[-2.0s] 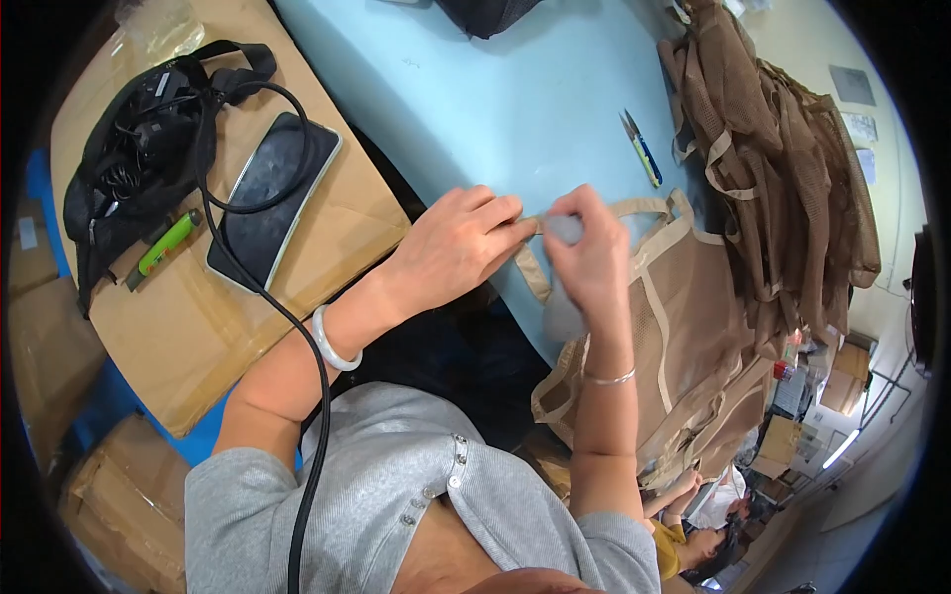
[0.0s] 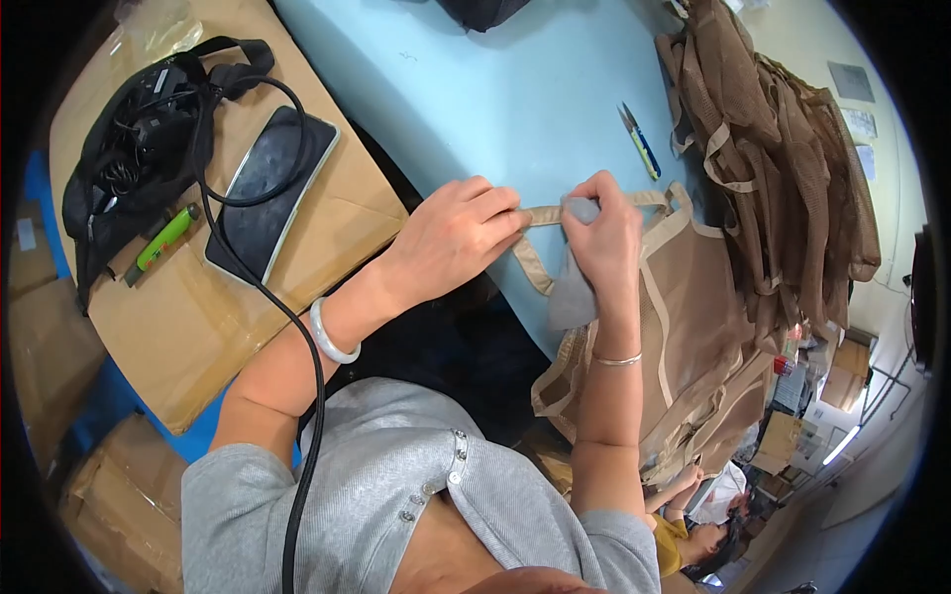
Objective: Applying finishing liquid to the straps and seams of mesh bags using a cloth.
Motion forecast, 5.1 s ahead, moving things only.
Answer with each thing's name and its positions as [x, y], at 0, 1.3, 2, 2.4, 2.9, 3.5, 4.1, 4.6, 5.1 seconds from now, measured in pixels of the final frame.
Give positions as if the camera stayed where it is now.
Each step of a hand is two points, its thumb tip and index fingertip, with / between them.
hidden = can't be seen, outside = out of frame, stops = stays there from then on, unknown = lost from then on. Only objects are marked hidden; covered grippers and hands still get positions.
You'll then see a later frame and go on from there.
grey cloth: [572, 275] [566, 278] [592, 274] [593, 273] [596, 273] [595, 272] [596, 273] [597, 278] [602, 272]
left hand: [507, 237]/[521, 221] [508, 236]/[518, 223] [509, 233]/[519, 219] [558, 261]/[572, 224] [552, 266]/[561, 238] [548, 261]/[553, 239] [546, 262]/[555, 235] [548, 265]/[560, 235] [546, 262]/[561, 230]
right hand: [568, 207]/[579, 196] [554, 210]/[567, 200] [588, 205]/[603, 202] [590, 206]/[603, 194] [595, 207]/[604, 193] [590, 207]/[598, 190] [583, 212]/[593, 196] [588, 211]/[596, 198] [599, 202]/[608, 190]

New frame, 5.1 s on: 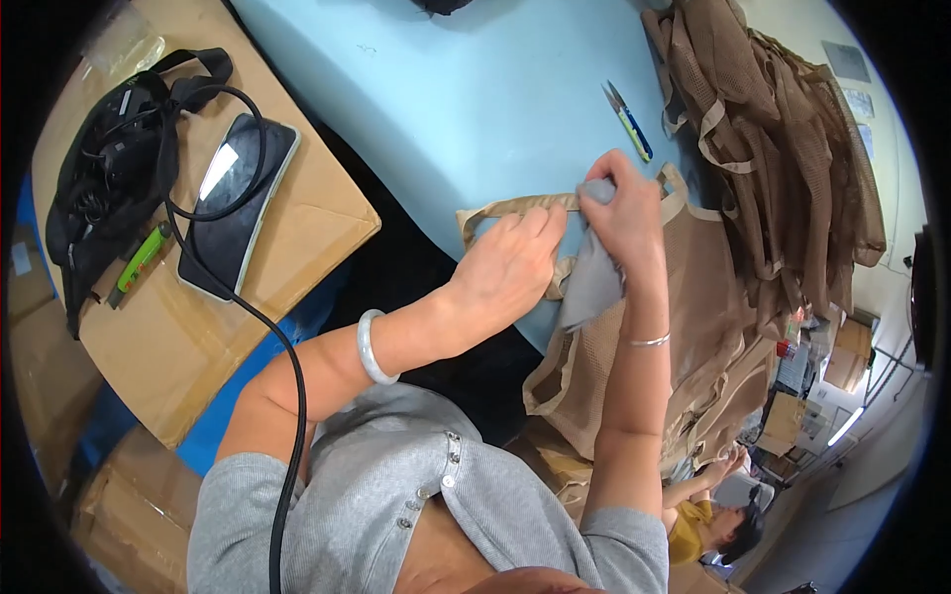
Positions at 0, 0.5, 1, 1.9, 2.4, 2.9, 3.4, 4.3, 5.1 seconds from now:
grey cloth: [593, 263] [587, 272] [565, 238] [592, 261] [583, 268] [585, 268] [592, 263] [621, 255] [794, 348]
brown mesh bag with beige straps: [672, 309] [668, 311] [665, 310] [670, 310] [667, 309] [668, 311] [672, 313] [674, 338] [597, 354]
brown mesh bag with beige straps: hidden hidden hidden hidden [764, 6] [764, 6] [764, 6] [696, 67] [781, 286]
left hand: [532, 255]/[547, 220] [533, 251]/[545, 218] [526, 272]/[527, 259] [535, 255]/[550, 219] [536, 251]/[549, 217] [536, 254]/[547, 222] [535, 252]/[549, 218] [523, 251]/[543, 216] [509, 224]/[529, 195]
right hand: [587, 189]/[596, 176] [576, 198]/[585, 182] [534, 152]/[549, 136] [578, 197]/[588, 185] [577, 194]/[585, 180] [581, 194]/[586, 177] [583, 193]/[592, 178] [643, 185]/[668, 163] [865, 344]/[874, 337]

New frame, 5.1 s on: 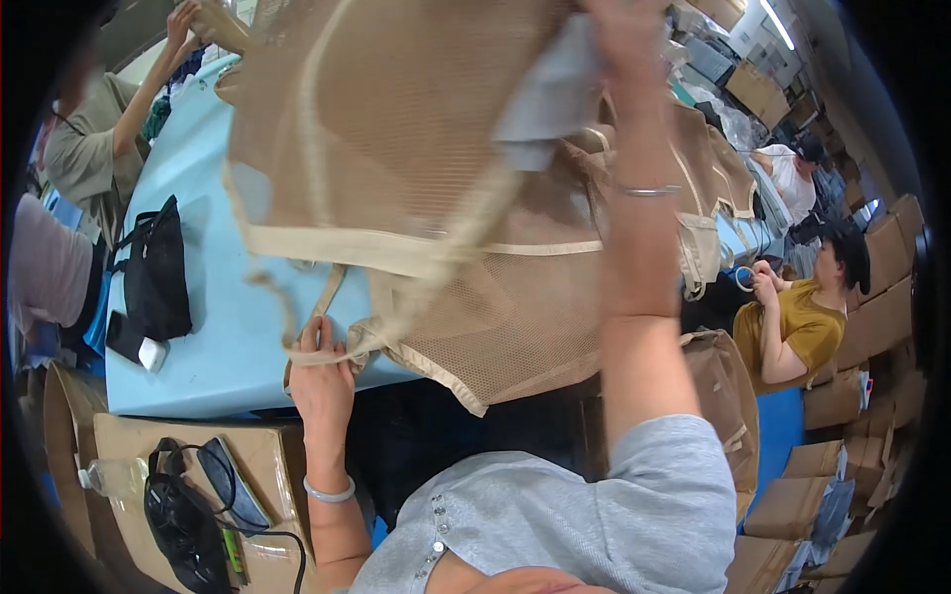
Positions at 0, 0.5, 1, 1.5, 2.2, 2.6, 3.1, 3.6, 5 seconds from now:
grey cloth: [547, 92] [796, 177] [760, 167] [723, 142] [385, 308] [379, 308] [382, 305] [385, 298] [387, 289]
brown mesh bag with beige straps: [498, 315] [496, 263] [492, 266] [482, 265] [445, 262] [431, 270] [437, 268] stops
brown mesh bag with beige straps: [423, 126] [669, 138] [683, 130] [666, 160] [609, 179] stops
left hand: [335, 346]/[323, 322] [326, 354]/[314, 328] [326, 359]/[316, 329] [338, 355]/[323, 327] [352, 342]/[334, 316] stops
right hand: outside [792, 96]/[794, 84] [768, 129]/[780, 128] [744, 98]/[762, 100] [328, 297]/[323, 286] [325, 295]/[323, 282] [329, 292]/[326, 279] stops

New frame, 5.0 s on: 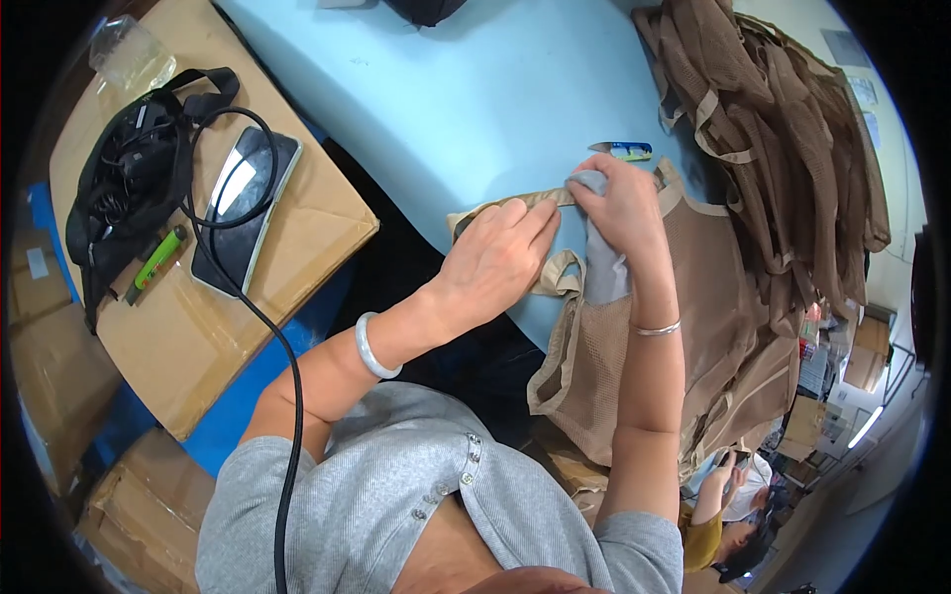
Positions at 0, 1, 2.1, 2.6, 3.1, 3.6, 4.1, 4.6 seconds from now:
grey cloth: [602, 252] [600, 251] [597, 250] [558, 247] [555, 245] [564, 246] stops
left hand: [535, 243]/[551, 213] [535, 244]/[552, 214] [479, 244]/[503, 213] [477, 241]/[499, 210] stops
right hand: [568, 184]/[578, 173] [568, 182]/[579, 172] [574, 179]/[580, 175] [523, 178]/[535, 170] [518, 181]/[529, 170] [526, 178]/[539, 170] stops

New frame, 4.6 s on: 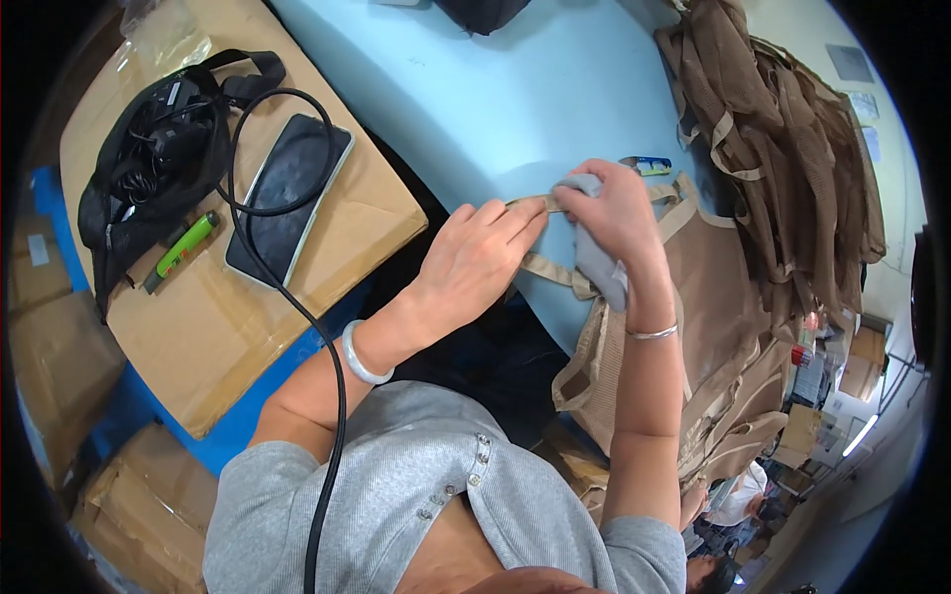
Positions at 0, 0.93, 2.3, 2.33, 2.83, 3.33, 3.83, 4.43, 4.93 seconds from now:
grey cloth: [596, 251] [608, 253] [594, 257] [592, 258] [596, 256] [609, 263] [596, 276] [594, 284] [599, 272]
left hand: [510, 243]/[539, 215] [509, 245]/[538, 217] [507, 245]/[536, 217] [507, 245]/[536, 217] [508, 244]/[539, 216] [521, 210]/[514, 194] [510, 214]/[516, 209] [510, 222]/[521, 216] [526, 224]/[537, 212]
right hand: [563, 191]/[572, 184] [580, 190]/[587, 189] [566, 194]/[575, 193] [562, 197]/[570, 193] [567, 194]/[576, 186] [603, 214]/[607, 203] [593, 223]/[590, 210] [591, 229]/[590, 222] [600, 199]/[598, 190]

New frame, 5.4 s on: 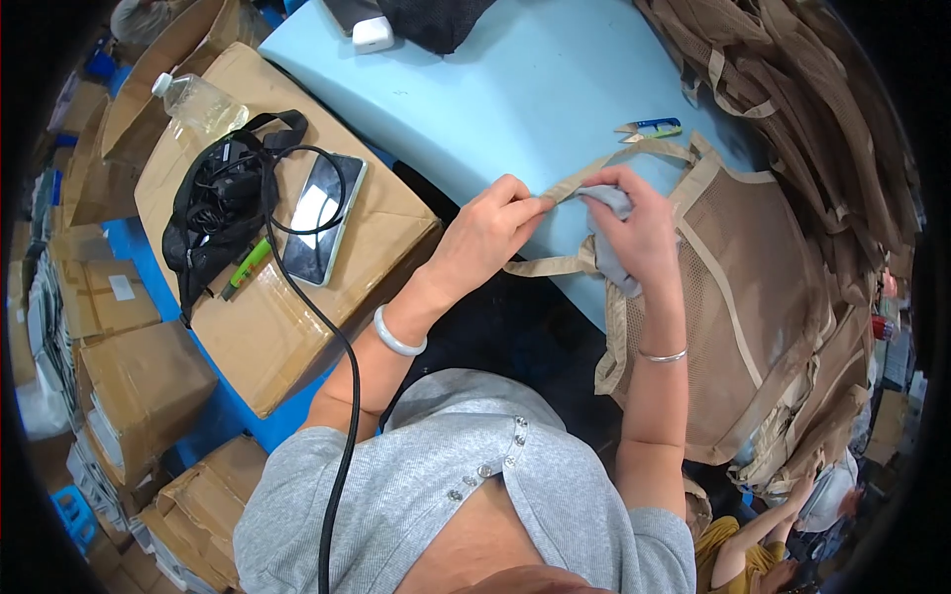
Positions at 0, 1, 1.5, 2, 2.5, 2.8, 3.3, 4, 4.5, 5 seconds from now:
right hand: [590, 200]/[593, 184] [574, 201]/[579, 188] [577, 195]/[584, 182] [571, 199]/[578, 185] [577, 194]/[583, 184] [577, 194]/[584, 185] [569, 199]/[578, 189] [583, 195]/[595, 182] [583, 194]/[596, 184] [575, 197]/[588, 185]

